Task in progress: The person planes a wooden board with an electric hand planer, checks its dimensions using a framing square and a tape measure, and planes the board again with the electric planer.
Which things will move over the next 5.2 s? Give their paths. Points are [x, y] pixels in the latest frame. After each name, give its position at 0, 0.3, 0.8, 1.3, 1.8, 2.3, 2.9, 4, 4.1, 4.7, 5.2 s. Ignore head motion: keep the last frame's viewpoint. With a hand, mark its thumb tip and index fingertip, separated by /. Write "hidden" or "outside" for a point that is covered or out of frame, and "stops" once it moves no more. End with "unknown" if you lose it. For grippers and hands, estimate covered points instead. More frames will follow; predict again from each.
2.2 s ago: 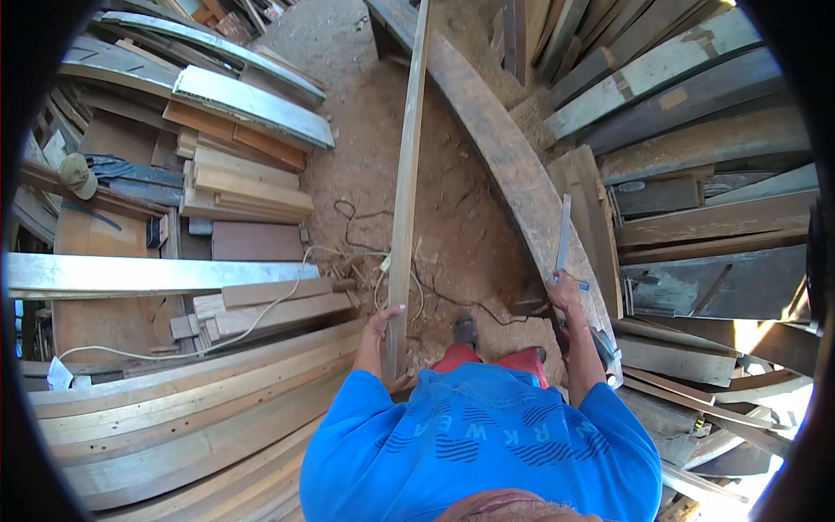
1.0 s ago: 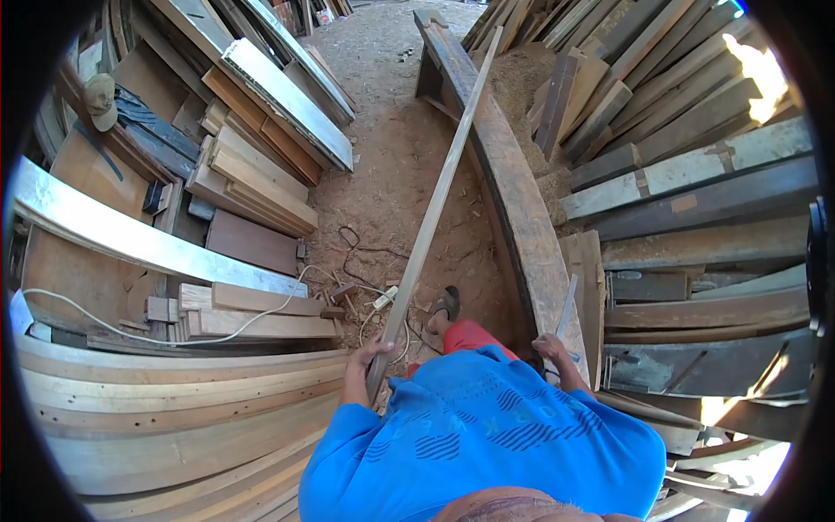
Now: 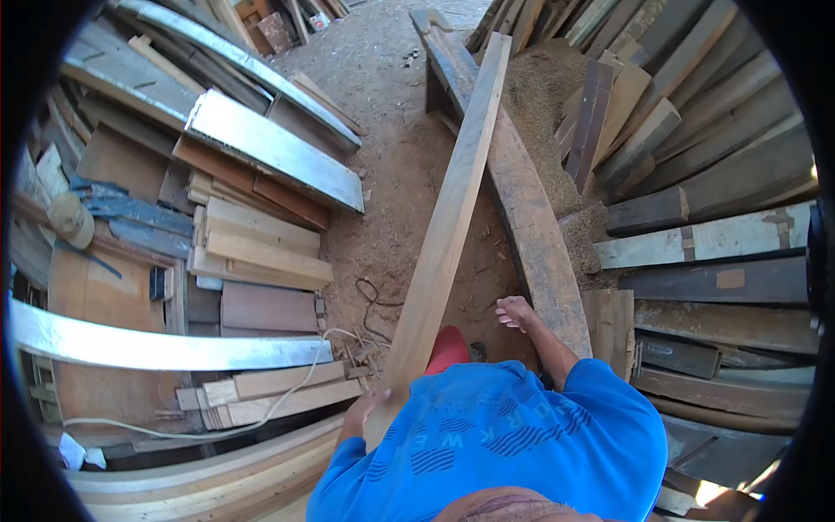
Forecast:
long wooden board: [447, 228] [451, 200] [461, 167] [471, 156] [492, 143] [540, 71] [661, 126] [589, 295] [575, 290] [540, 279] [534, 280]
left hand: [393, 393]/[385, 390] [400, 335]/[394, 336] [400, 280]/[395, 286] [412, 229]/[414, 243] [421, 245]/[410, 259] [448, 200]/[441, 208] [514, 193]/[516, 214] [488, 175]/[474, 186] [489, 173]/[474, 182] [504, 159]/[485, 158] [515, 165]/[516, 161]
right hand: [498, 301]/[497, 306] [487, 264]/[486, 270] [456, 175]/[456, 183] [453, 196]/[452, 203] [489, 148]/[488, 156] [551, 79]/[539, 87] [649, 139]/[625, 127] [589, 299]/[596, 284] [577, 302]/[581, 285] [544, 310]/[552, 293] [539, 294]/[527, 292]

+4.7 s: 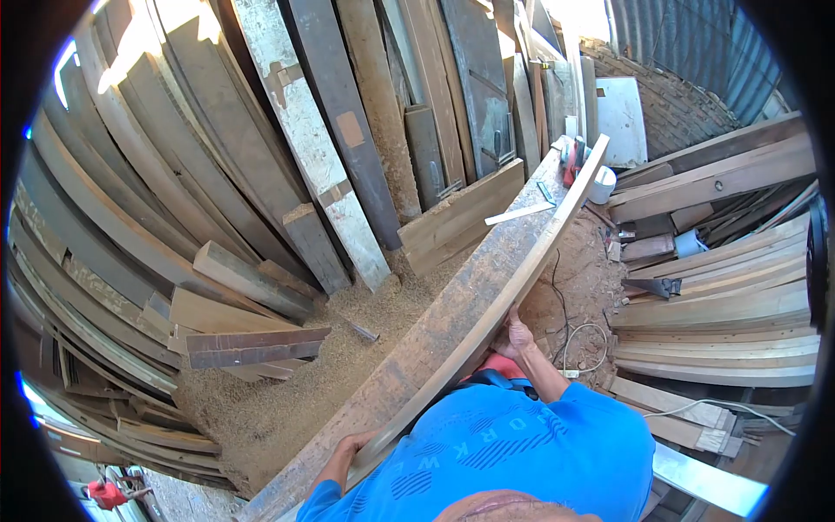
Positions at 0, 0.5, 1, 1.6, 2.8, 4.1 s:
long wooden board: [489, 326] [479, 330] [467, 345] [460, 344] [478, 329] [532, 264]
left hand: [390, 427]/[395, 443] [382, 413]/[366, 412] [386, 412]/[366, 411] [387, 419]/[366, 412] [497, 327]/[504, 336] [565, 225]/[546, 215]
right hand: [518, 305]/[490, 307] [491, 318]/[486, 329] [487, 329]/[486, 340] [482, 329]/[480, 337] [542, 269]/[540, 280] [599, 207]/[600, 215]

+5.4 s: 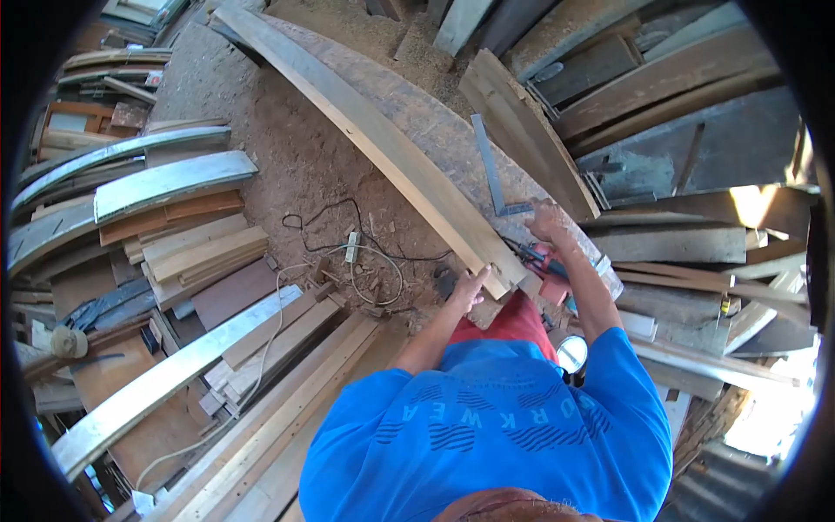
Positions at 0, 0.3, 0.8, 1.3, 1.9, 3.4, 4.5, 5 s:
long wooden board: [385, 146] [394, 166] [362, 204] [300, 277] [269, 347] outside outside hidden
metal framing square: [492, 176] [492, 176] [518, 167] [392, 133] [266, 265] hidden [537, 191] [536, 190]
left hand: [488, 267]/[478, 272] [482, 268]/[478, 264] [420, 303]/[442, 295] [397, 364]/[431, 364] [351, 381]/[398, 397] [186, 519]/outside [218, 471]/[292, 518] [216, 505]/outside
right hand: [526, 221]/[533, 202] [536, 212]/[528, 200] [523, 215]/[526, 201] [448, 203]/[439, 197] [309, 274]/[295, 267] [474, 254]/[479, 246] [548, 229]/[544, 220] [512, 215]/[509, 189]

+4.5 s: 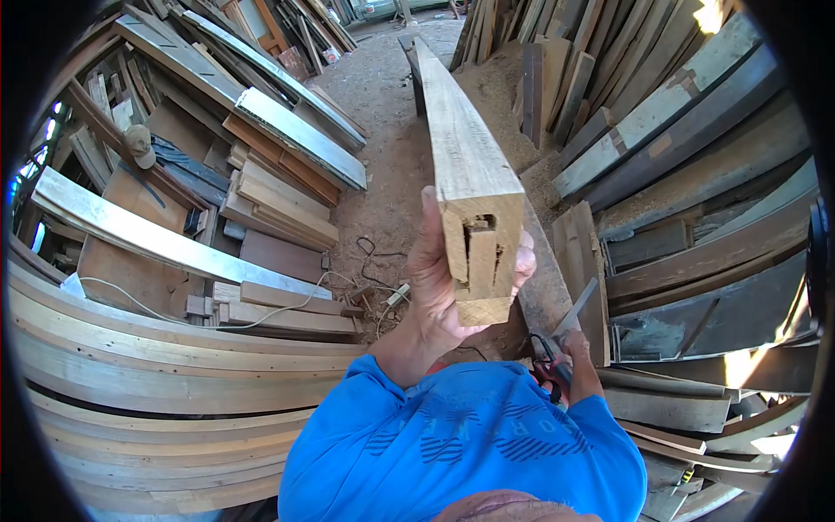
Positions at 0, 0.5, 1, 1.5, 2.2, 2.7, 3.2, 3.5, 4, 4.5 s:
long wooden board: [463, 150] [467, 154] [386, 191] [454, 223] [498, 228] [502, 226] stops
metal framing square: [571, 317] [573, 312] [574, 306] stops
red electric hand planer: [548, 376] [548, 376] [548, 376] [548, 376] [548, 376] [548, 376] [566, 386] [575, 351] [525, 269] [499, 205]
left hand: [415, 195]/[502, 190] [448, 177]/[517, 160] [398, 203]/[465, 194] [476, 324]/[505, 322] [529, 287]/[502, 271] [517, 251]/[495, 234] [528, 278]/[508, 268] [528, 363]/[530, 352] [500, 362]/[496, 357] [485, 323]/[483, 319]
right hand: [566, 346]/[567, 340] [563, 272]/[565, 264] [503, 284]/[492, 245] [501, 322]/[499, 315] [527, 347]/[538, 336] [551, 370]/[544, 375] [586, 383]/[587, 383] [578, 342]/[574, 350] [525, 259]/[524, 273] [495, 189]/[496, 201]

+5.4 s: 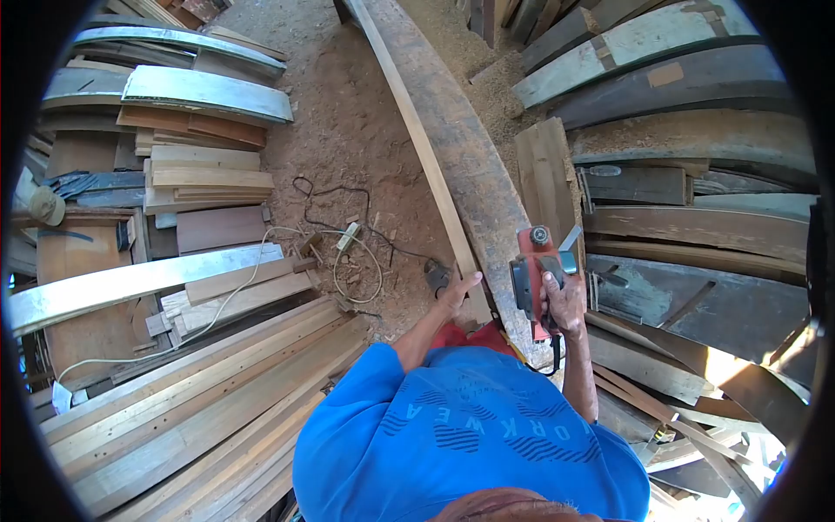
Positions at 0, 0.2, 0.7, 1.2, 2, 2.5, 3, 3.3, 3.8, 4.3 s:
long wooden board: [424, 154] [395, 168] [384, 50] [371, 3] [237, 82] [314, 57] outside [358, 165] [436, 134] [439, 129]
red electric hand planer: [543, 278] [528, 270] [508, 248] [510, 247] [509, 255] [510, 264] [514, 249] [527, 310] [553, 287] [559, 296]
left hand: [476, 274]/[472, 261] [427, 287]/[458, 280] [346, 299]/[520, 178] [266, 267]/[469, 108] [209, 302]/[382, 173] [253, 317]/[439, 193] [275, 234]/[579, 86] [432, 291]/[489, 248] [507, 268]/[493, 246] [506, 271]/[486, 256]
right hand: [547, 273]/[545, 285] [532, 265]/[530, 279] [506, 242]/[510, 258] [503, 244]/[509, 262] [505, 249]/[512, 271] [504, 250]/[513, 272] [503, 258]/[511, 272] [520, 271]/[523, 264] [559, 298]/[560, 304] [568, 308]/[569, 311]

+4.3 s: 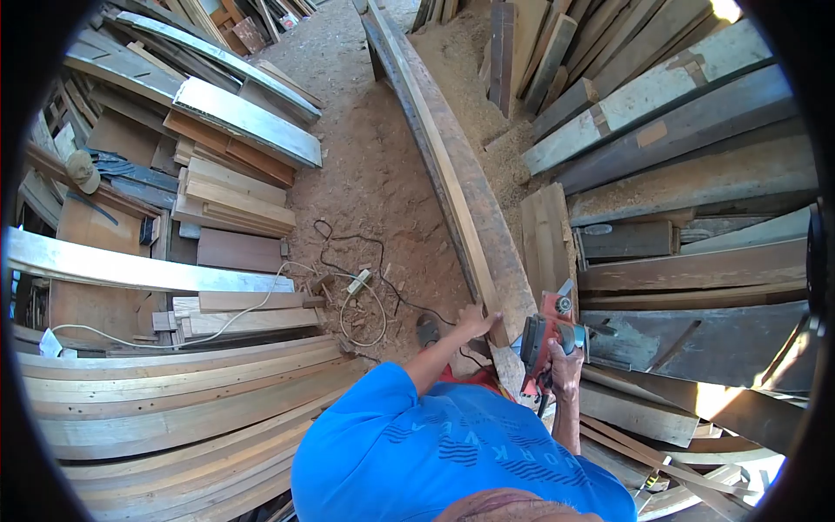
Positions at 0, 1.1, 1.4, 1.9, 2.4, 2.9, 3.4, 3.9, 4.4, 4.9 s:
long wooden board: [450, 183] [439, 135] [439, 135] [439, 135] [439, 135] [422, 125] [447, 187] [469, 213] [451, 229] [439, 216]
red electric hand planer: [549, 342] [418, 112] [413, 80] [399, 51] [386, 23] [439, 53] [441, 174] [372, 331] [459, 389] [518, 414]
left hand: [500, 314]/[484, 302] [331, 227]/[326, 229] [340, 195]/[332, 199] [349, 167]/[341, 174] [350, 132]/[343, 138] [397, 58]/[395, 69] [418, 95]/[418, 106] [435, 128]/[440, 142] [437, 139]/[439, 148] [449, 172]/[450, 180]
right hand: [552, 340]/[554, 345] [421, 102]/[421, 114] [413, 73]/[414, 83] [398, 43]/[402, 56] [386, 14]/[387, 23] [447, 46]/[445, 55] [446, 176]/[435, 181] [386, 342]/[377, 335] [471, 390]/[459, 391] [519, 408]/[516, 412]

